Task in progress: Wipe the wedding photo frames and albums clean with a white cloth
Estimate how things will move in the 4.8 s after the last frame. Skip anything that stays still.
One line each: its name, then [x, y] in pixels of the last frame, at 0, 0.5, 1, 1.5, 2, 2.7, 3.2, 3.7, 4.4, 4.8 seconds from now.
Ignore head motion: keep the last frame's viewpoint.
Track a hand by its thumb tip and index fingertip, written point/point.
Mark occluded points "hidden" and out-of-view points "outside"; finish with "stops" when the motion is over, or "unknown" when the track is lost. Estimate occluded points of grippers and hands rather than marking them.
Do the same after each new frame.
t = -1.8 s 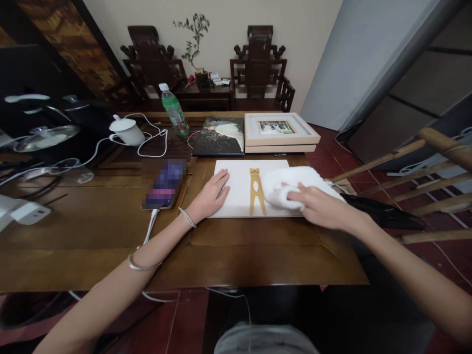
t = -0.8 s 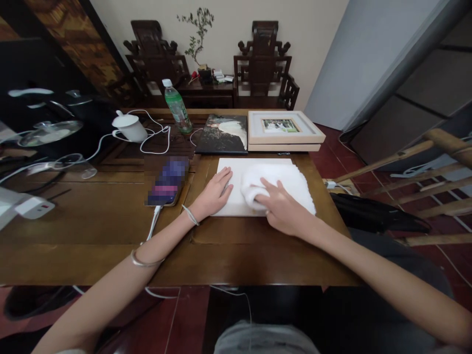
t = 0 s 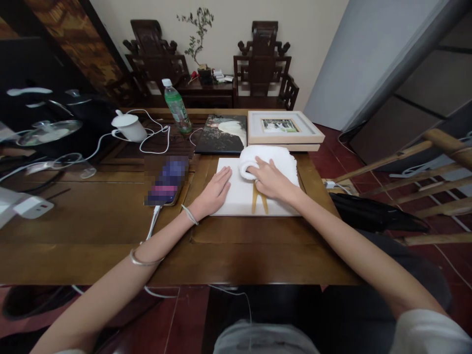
white fluffy cloth: [267, 166] [273, 222] [261, 166] [267, 216] [260, 166] [268, 194] [236, 157] [296, 163] [299, 180] [290, 163]
right hand: [263, 181]/[246, 175] [264, 257]/[244, 249] [255, 181]/[239, 176] [254, 245]/[236, 238] [249, 184]/[236, 176] [261, 214]/[245, 211] [227, 164]/[218, 164] [287, 168]/[275, 167] [307, 196]/[290, 196] [295, 178]/[281, 177]

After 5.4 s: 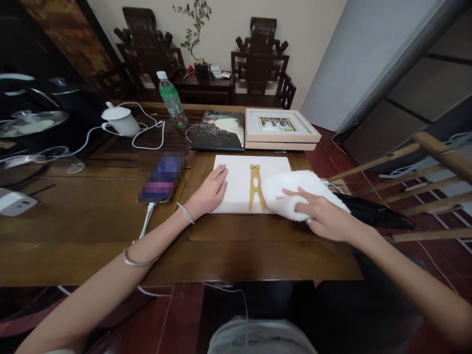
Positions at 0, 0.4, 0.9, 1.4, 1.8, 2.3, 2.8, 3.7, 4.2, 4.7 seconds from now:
white fluffy cloth: [301, 195] [287, 164] [309, 216] [273, 162] [272, 204] [265, 174] [262, 197] [257, 186] [265, 183] [245, 183]
left hand: [227, 183]/[231, 170] [227, 182]/[230, 170] [227, 182]/[230, 170] [227, 182]/[230, 170] [227, 183]/[230, 170] [228, 182]/[230, 170] [226, 183]/[231, 169] [225, 183]/[231, 169] [227, 182]/[230, 170] [215, 167]/[223, 157]
right hand: [314, 220]/[292, 219] [290, 180]/[274, 177] [329, 248]/[300, 246] [269, 173]/[255, 171] [272, 235]/[248, 230] [264, 191]/[246, 189] [254, 225]/[236, 219] [248, 206]/[232, 199] [264, 201]/[245, 196] [237, 207]/[221, 207]

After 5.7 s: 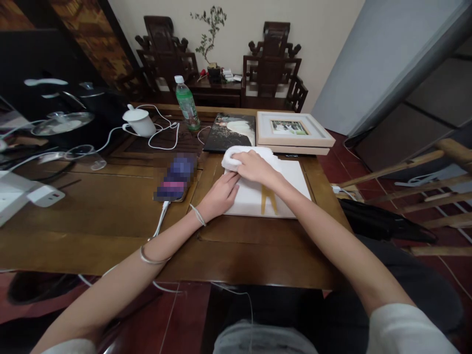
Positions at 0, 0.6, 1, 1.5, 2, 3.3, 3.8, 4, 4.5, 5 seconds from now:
white fluffy cloth: [249, 159] [317, 207] [303, 177] [310, 194] [306, 186] [298, 165] [314, 198] [324, 218] [293, 166] [286, 214]
right hand: [242, 167]/[231, 164] [327, 233]/[304, 232] [310, 194]/[299, 196] [314, 219]/[292, 213] [317, 205]/[303, 207] [305, 176]/[299, 175] [325, 221]/[308, 221] [341, 243]/[322, 248] [290, 175]/[278, 172] [287, 245]/[263, 241]

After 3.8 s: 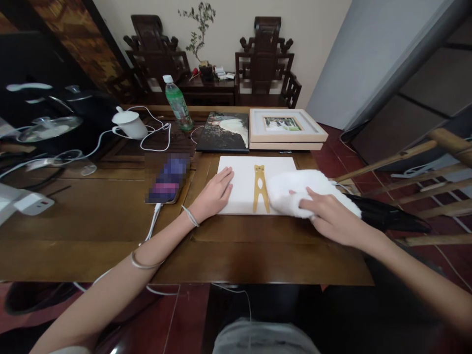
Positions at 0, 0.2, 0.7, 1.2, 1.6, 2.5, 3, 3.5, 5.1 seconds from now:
white fluffy cloth: [306, 194] [316, 214] [286, 162] [278, 211] [267, 175] [266, 187] [262, 177] [268, 199] [235, 156]
right hand: [317, 216]/[301, 217] [333, 237]/[315, 243] [282, 171]/[270, 169] [280, 242]/[256, 240] [268, 191]/[251, 193] [262, 206]/[246, 204] [252, 198]/[240, 192] [262, 218]/[248, 218] [227, 165]/[219, 165]

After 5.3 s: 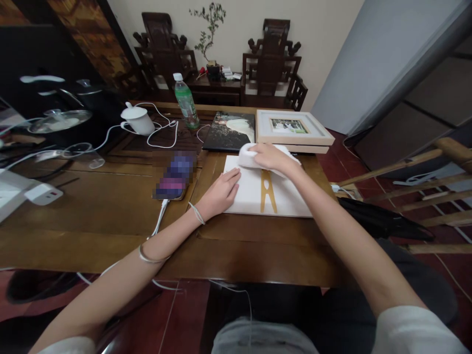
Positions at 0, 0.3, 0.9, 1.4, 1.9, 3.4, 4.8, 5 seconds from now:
white fluffy cloth: [265, 156] [299, 165] [309, 190] [303, 175] [313, 197] [279, 167] [279, 211] [280, 206]
right hand: [264, 158]/[255, 161] [305, 177]/[292, 178] [319, 211]/[310, 214] [307, 193]/[292, 193] [320, 216]/[307, 220] [272, 182]/[257, 176] [272, 242]/[252, 234] [276, 233]/[256, 227]

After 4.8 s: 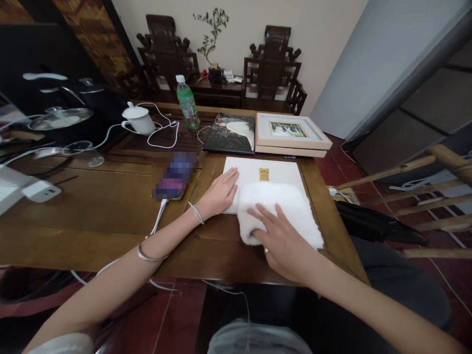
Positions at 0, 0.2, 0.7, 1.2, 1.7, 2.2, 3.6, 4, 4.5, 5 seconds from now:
white fluffy cloth: [277, 212] [277, 208] [259, 170] [271, 206] [259, 162] [282, 163] [297, 170] [315, 219] [295, 168] [310, 210]
left hand: [237, 186]/[241, 174] [237, 186]/[241, 174] [232, 172]/[238, 165] [236, 178]/[239, 168] [237, 184]/[241, 174] stops
right hand: [269, 243]/[250, 234] [273, 234]/[253, 228] [247, 189]/[237, 183] [268, 229]/[252, 232] [247, 170]/[237, 169] [281, 164]/[272, 166] [298, 186]/[285, 184] [328, 248]/[307, 251] [296, 182]/[289, 183] [319, 236]/[298, 238]

